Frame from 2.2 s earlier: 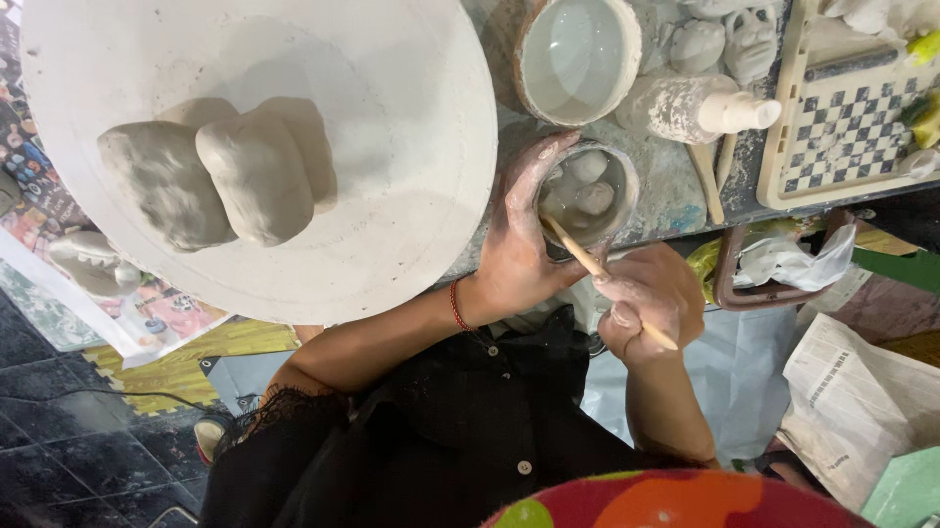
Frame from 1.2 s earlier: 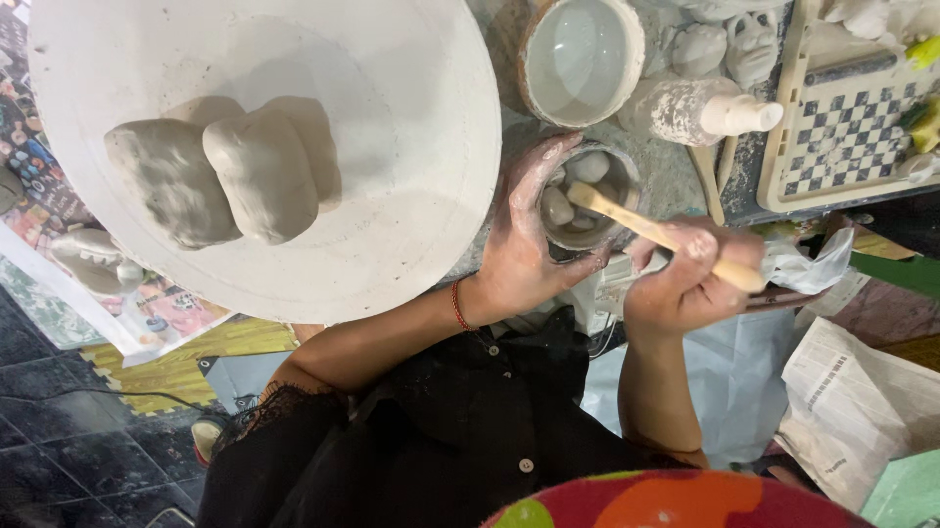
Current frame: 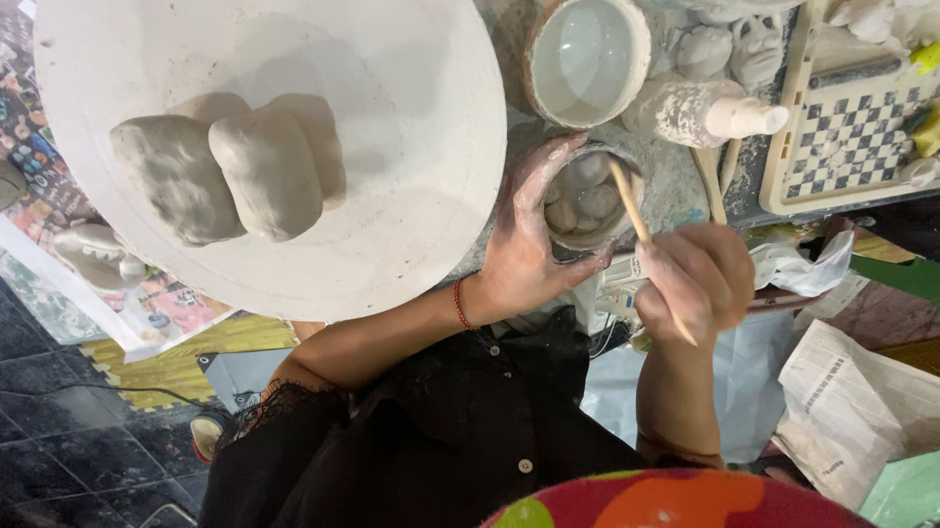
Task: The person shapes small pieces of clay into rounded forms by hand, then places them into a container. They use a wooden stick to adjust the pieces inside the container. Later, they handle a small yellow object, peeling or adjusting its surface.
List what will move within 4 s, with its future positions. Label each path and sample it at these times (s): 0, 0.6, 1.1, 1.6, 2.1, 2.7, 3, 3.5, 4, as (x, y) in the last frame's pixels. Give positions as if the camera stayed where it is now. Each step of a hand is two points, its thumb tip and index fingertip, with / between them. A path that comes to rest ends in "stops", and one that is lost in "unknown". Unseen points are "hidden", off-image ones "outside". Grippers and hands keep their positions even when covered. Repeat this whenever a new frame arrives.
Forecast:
wooden modelling stick: (649, 249) (689, 245) (666, 266) (633, 253) (645, 243) (661, 270) (640, 269) (669, 266) (647, 258)
right hand: (633, 287)/(645, 250) (756, 255)/(721, 244) (664, 286)/(652, 274) (652, 283)/(642, 259) (653, 276)/(650, 243) (674, 300)/(652, 259) (639, 292)/(638, 265) (688, 300)/(669, 260) (635, 284)/(645, 258)

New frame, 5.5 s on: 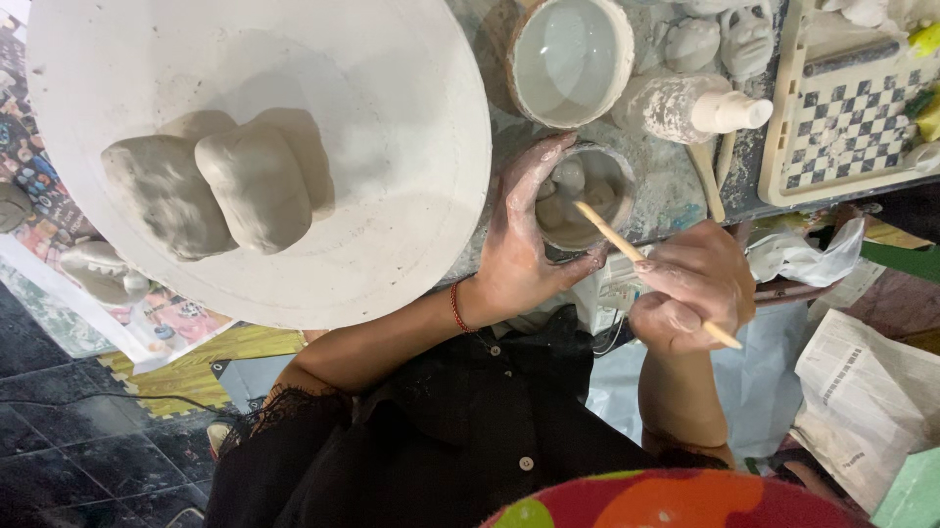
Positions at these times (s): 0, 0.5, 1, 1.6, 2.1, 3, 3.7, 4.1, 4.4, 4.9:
wooden modelling stick: (655, 273) (610, 270) (609, 254) (670, 264) (618, 255) (676, 263) (620, 272) (559, 254) stops
left hand: (605, 251)/(554, 147) (609, 254)/(550, 150) (609, 253)/(552, 150) (604, 249)/(552, 149) (601, 252)/(553, 156) (605, 270)/(606, 229) (627, 285)/(639, 275) (568, 263)/(576, 266) (565, 260)/(572, 260) (564, 261)/(568, 262)
right hand: (658, 303)/(631, 261) (616, 301)/(609, 265) (616, 286)/(609, 251) (671, 287)/(661, 250) (607, 287)/(614, 257) (712, 278)/(721, 272) (787, 268)/(762, 242) (715, 128)/(732, 116) (723, 124)/(733, 120) (644, 228)/(664, 224)

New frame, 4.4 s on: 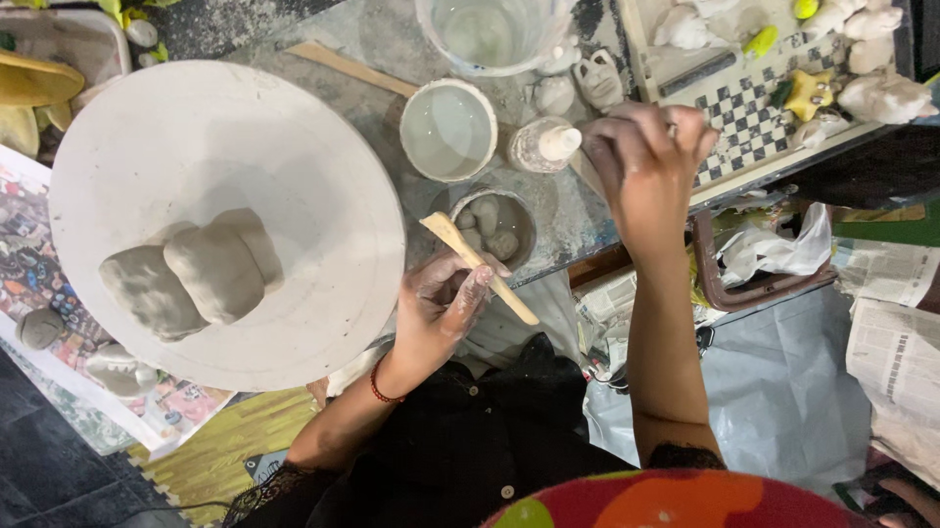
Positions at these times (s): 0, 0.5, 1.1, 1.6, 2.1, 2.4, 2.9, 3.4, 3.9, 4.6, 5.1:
wooden modelling stick: (479, 267) (483, 269) (484, 268) (486, 268) (486, 268) (485, 267) (479, 253) (418, 264) (391, 247) (379, 241) (379, 241)
small yellow-coated clay piece: (759, 41) (759, 41) (759, 41) (759, 41) (759, 41) (759, 41) (759, 41) (759, 41) (759, 41) (759, 41) (727, 142)
left hand: (487, 274)/(497, 273) (488, 275)/(498, 277) (489, 276)/(500, 274) (490, 275)/(502, 274) (491, 274)/(501, 273) (490, 275)/(501, 274) (490, 258)/(499, 260) (421, 289)/(432, 254) (401, 271)/(400, 242) (679, 201)/(693, 159) (690, 173)/(702, 127)
right hand: (595, 138)/(599, 133) (545, 233)/(553, 225) (525, 226)/(528, 216) (530, 226)/(531, 216) (537, 226)/(535, 220) (528, 225)/(535, 221) (515, 241)/(520, 234) (530, 243)/(536, 236) (546, 240)/(548, 234) (751, 81)/(778, 32) (755, 157)/(758, 130)

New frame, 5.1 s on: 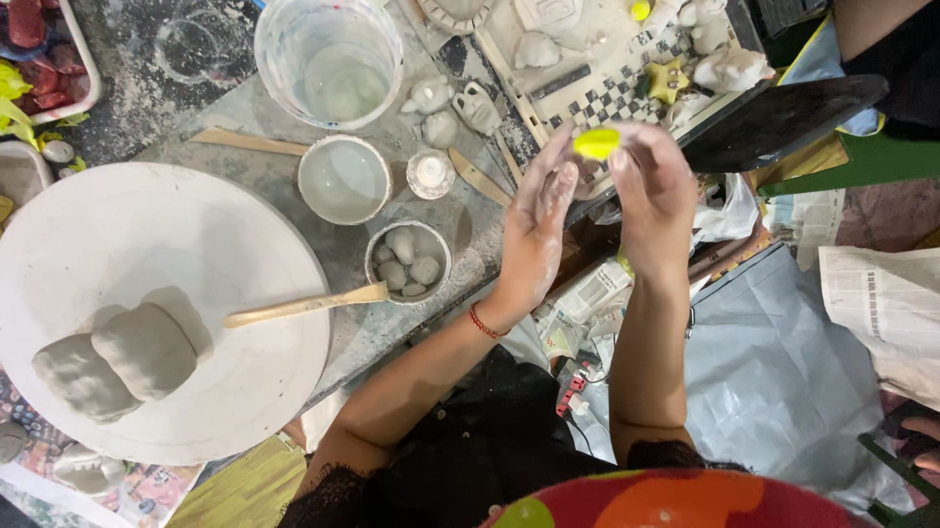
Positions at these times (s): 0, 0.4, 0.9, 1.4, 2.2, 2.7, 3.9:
small yellow-coated clay piece: (596, 142) (587, 177) (585, 180) (514, 277) (481, 290) (486, 294) (499, 303)
left hand: (566, 179)/(569, 136) (577, 191)/(580, 171) (573, 204)/(580, 177) (505, 294)/(506, 266) (474, 316)/(465, 285) (476, 321)/(472, 273) (487, 324)/(475, 285)
right hand: (613, 152)/(609, 128) (582, 179)/(602, 149) (599, 185)/(601, 171) (530, 280)/(538, 269) (488, 302)/(494, 283) (502, 300)/(508, 275) (514, 320)/(507, 289)

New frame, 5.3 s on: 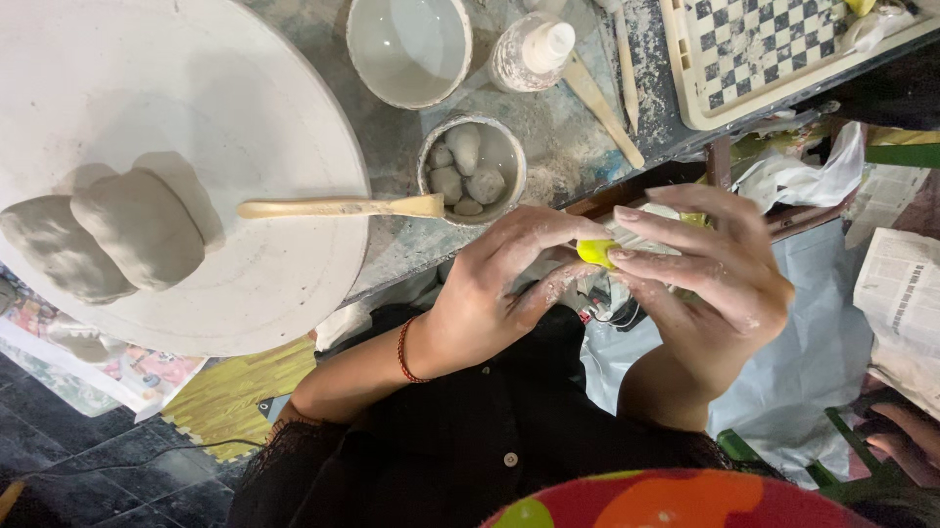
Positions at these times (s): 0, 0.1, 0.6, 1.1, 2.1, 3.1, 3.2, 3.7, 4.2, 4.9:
small yellow-coated clay piece: (596, 252) (598, 249) (602, 248) (599, 243) (601, 237) (612, 251) (612, 252) (606, 264) (606, 270) (569, 214)
left hand: (579, 277)/(592, 227) (579, 277)/(595, 224) (587, 274)/(604, 222) (585, 265)/(603, 221) (579, 259)/(598, 219) (598, 271)/(607, 241) (601, 274)/(613, 240) (592, 279)/(604, 238) (586, 288)/(598, 246) (561, 226)/(577, 204)
right hand: (599, 271)/(622, 253) (600, 262)/(621, 246) (610, 242)/(639, 242) (615, 226)/(631, 240) (629, 244)/(648, 241) (622, 249)/(640, 251) (625, 252)/(641, 252) (618, 276)/(634, 274) (643, 276)/(664, 273) (611, 167)/(618, 153)

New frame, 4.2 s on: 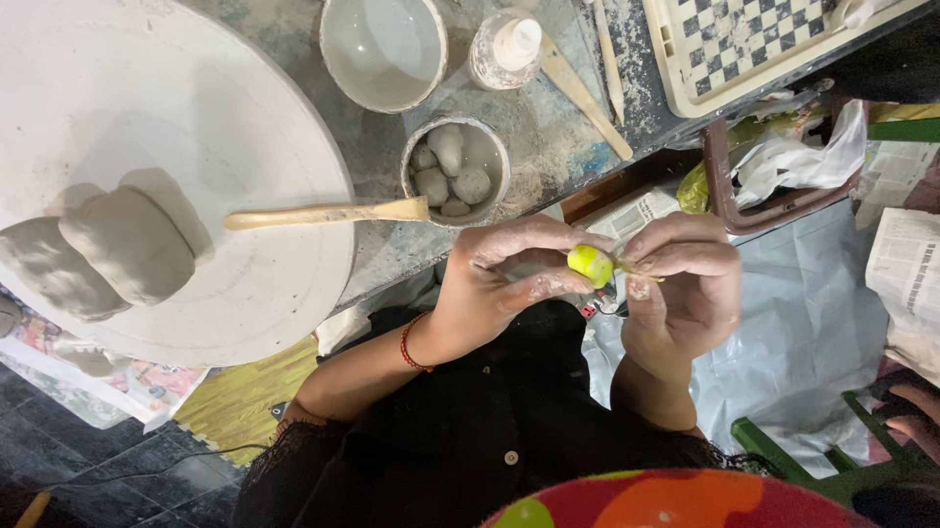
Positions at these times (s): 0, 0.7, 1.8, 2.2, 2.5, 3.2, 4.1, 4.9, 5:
small yellow-coated clay piece: (590, 265) (557, 210) (717, 194) (632, 232) (610, 243) (605, 238) (594, 237) (597, 248) (598, 247)
left hand: (571, 284)/(581, 242) (548, 222)/(565, 199) (699, 209)/(720, 178) (617, 247)/(639, 214) (597, 258)/(616, 226) (590, 257)/(599, 226) (575, 253)/(585, 220) (583, 262)/(595, 232) (585, 263)/(597, 230)
right hand: (627, 270)/(649, 266) (596, 161)/(602, 147) (777, 195)/(787, 193) (646, 249)/(675, 242) (626, 250)/(647, 243) (612, 246)/(639, 253) (610, 263)/(646, 249) (612, 238)/(637, 242) (615, 241)/(642, 243)

